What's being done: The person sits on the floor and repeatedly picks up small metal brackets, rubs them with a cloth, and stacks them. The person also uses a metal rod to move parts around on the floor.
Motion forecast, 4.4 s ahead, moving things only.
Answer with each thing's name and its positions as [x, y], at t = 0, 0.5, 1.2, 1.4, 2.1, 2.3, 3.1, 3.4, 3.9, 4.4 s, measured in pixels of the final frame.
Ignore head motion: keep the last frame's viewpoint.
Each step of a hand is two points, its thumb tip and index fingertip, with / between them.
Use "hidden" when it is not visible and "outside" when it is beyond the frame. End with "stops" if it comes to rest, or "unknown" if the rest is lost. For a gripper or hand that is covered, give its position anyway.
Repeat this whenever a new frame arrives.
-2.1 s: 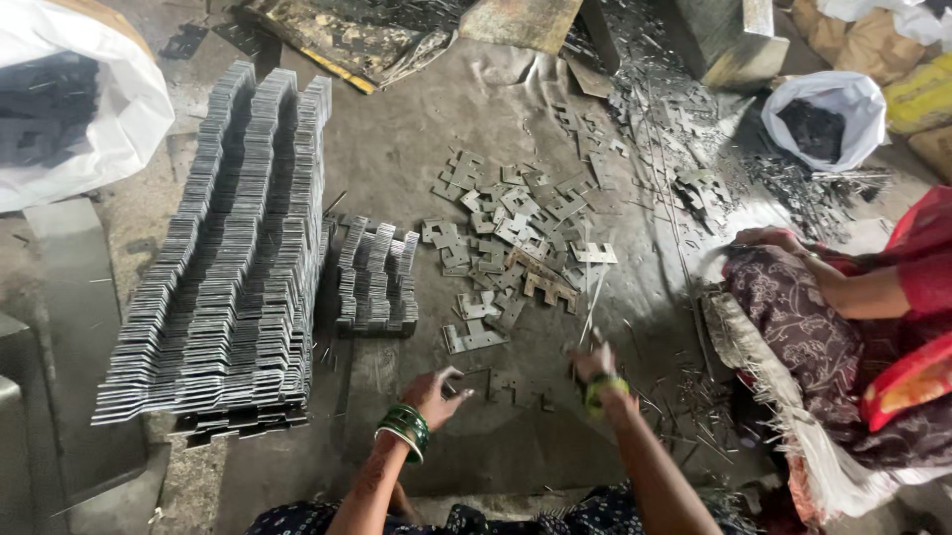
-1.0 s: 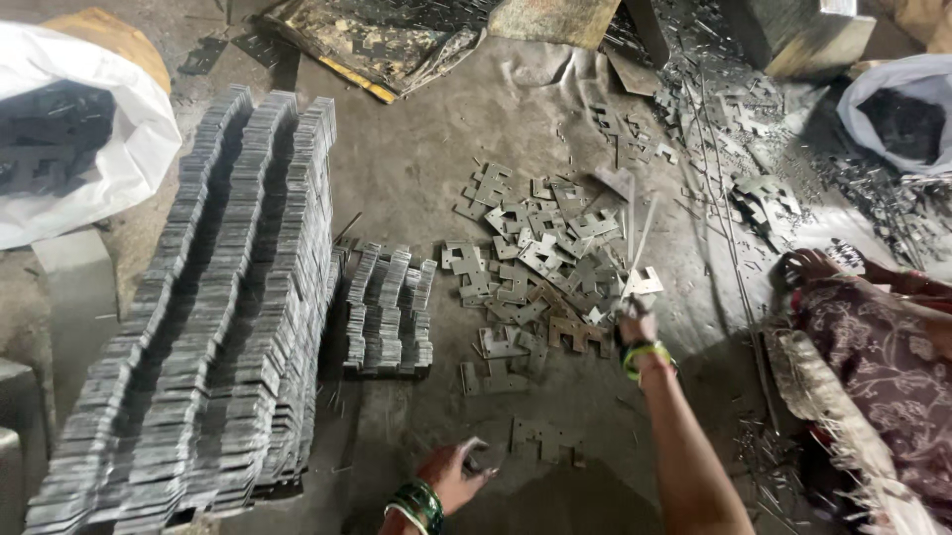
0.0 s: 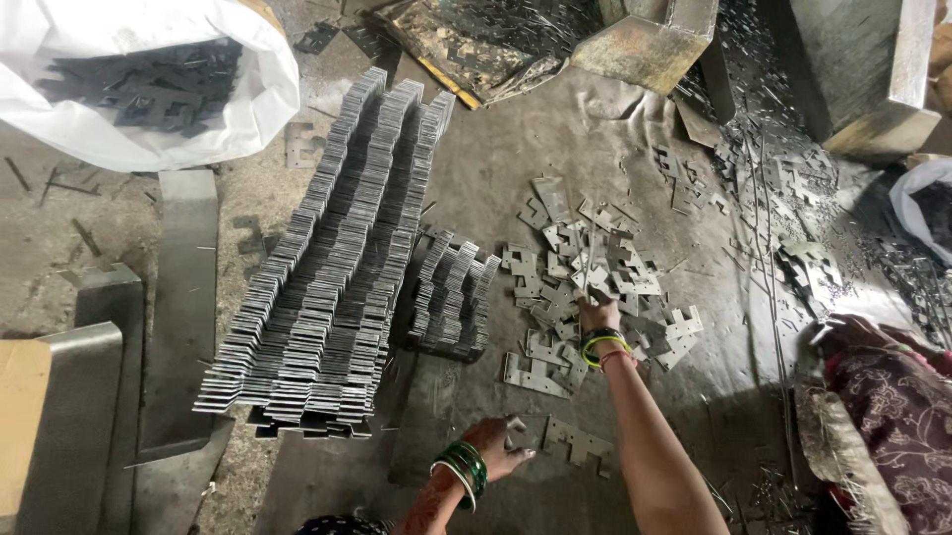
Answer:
bent metal rod: [589, 253] [622, 343] [644, 403] [660, 416] [638, 248] [646, 310] [677, 304] [647, 305] [683, 409] [700, 312]
small dark cloth pad: [515, 438] [520, 430] [514, 426] [516, 426] [520, 426] [524, 425] [528, 426] stops
pile of loose metal brackets: [588, 290] [598, 311] [603, 323] [604, 331] [593, 330] [610, 341] [612, 355] [610, 353] [617, 373] [615, 372]
left hand: [530, 455]/[521, 433] [534, 447]/[524, 420] [532, 443]/[521, 414] [530, 442]/[518, 413] [534, 443]/[524, 421] [538, 440]/[527, 414] [544, 444]/[530, 414] [539, 440]/[525, 415] [541, 446]/[529, 417] [546, 441]/[533, 411]
right hand: [578, 293]/[590, 283] [655, 426]/[661, 406] [702, 492]/[704, 463] [728, 498]/[736, 465] [648, 302]/[652, 303] [665, 377]/[684, 373] [674, 355]/[682, 354] [653, 352]/[653, 341] [714, 493]/[727, 465] [716, 384]/[723, 375]

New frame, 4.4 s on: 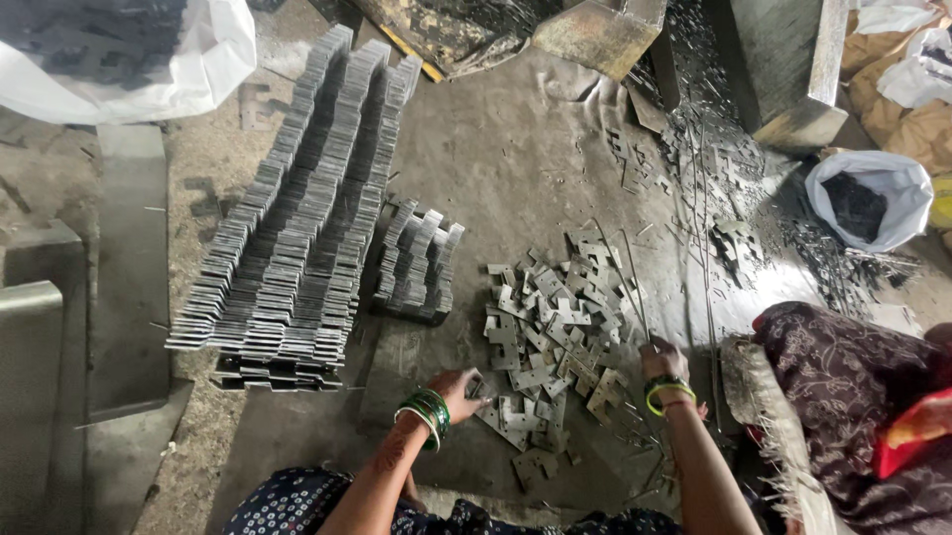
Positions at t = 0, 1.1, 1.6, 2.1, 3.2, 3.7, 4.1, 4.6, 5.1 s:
bent metal rod: [631, 282] [648, 397] [618, 359] [594, 417] [654, 339] stops
small dark cloth pad: [476, 386] [475, 387] [471, 387] [470, 389] [460, 394] [461, 393] [468, 390] [548, 354] [562, 351]
small stack of flat metal brackets: hidden hidden hidden hidden [475, 421] [475, 421] [475, 421] [458, 383] [456, 377]
pile of loose metal brackets: [555, 339] [552, 365] [542, 366] [542, 374] [535, 366] stops
left hand: [489, 400]/[478, 374] [487, 404]/[477, 376] [486, 405]/[475, 376] [483, 406]/[473, 375] [477, 410]/[465, 384] [478, 407]/[466, 383] [482, 398]/[473, 388] [471, 378]/[454, 361] [471, 364]/[456, 358]
right hand: [641, 347]/[648, 339] [642, 491]/[665, 455] [610, 441]/[630, 410] [614, 519]/[626, 480] [559, 414]/[557, 378] [551, 417]/[557, 383] [553, 404]/[546, 380] [557, 381]/[545, 343] [558, 364]/[551, 354]

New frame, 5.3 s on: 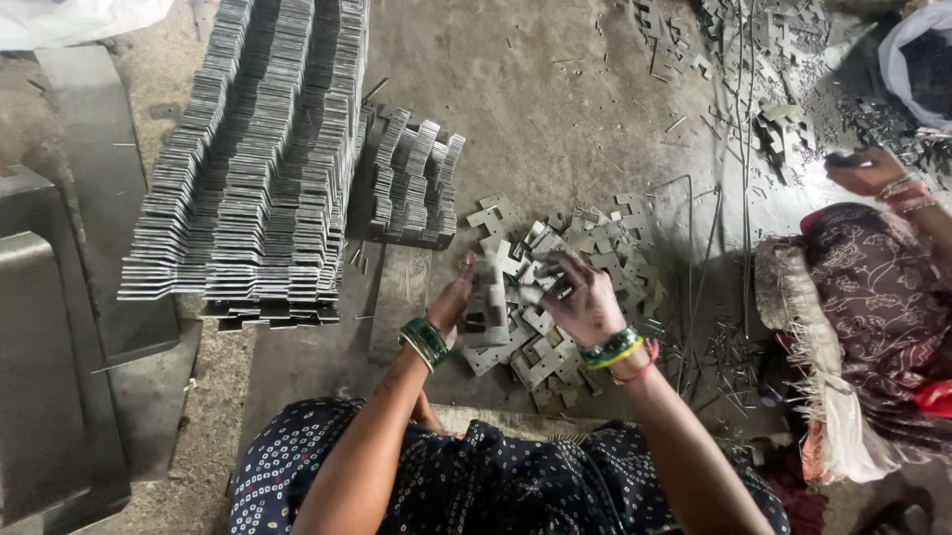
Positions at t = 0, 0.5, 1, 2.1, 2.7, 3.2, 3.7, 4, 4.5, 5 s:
small dark cloth pad: [556, 276] [558, 285] [556, 292] [555, 287] [553, 270] [557, 297] [558, 276] [549, 276] [557, 275] [563, 257]
small stack of flat metal brackets: [486, 302] [476, 301] [482, 315] [483, 312] [487, 303] [473, 276] [478, 279] [470, 275] [466, 284] [476, 291]
left hand: [472, 261]/[482, 273] [492, 276]/[471, 276] [478, 267]/[487, 257] [484, 270]/[479, 273] [489, 286]/[493, 281] [464, 258]/[471, 258] [478, 265]/[483, 264] [466, 256]/[471, 249] [457, 258]/[470, 253] [462, 263]/[466, 260]
right hand: [538, 288]/[547, 263] [544, 298]/[591, 281] [533, 312]/[540, 290] [534, 288]/[537, 272] [542, 271]/[543, 257] [538, 302]/[534, 285] [550, 288]/[552, 271] [549, 286]/[549, 272] [551, 289]/[551, 272] [542, 277]/[551, 246]

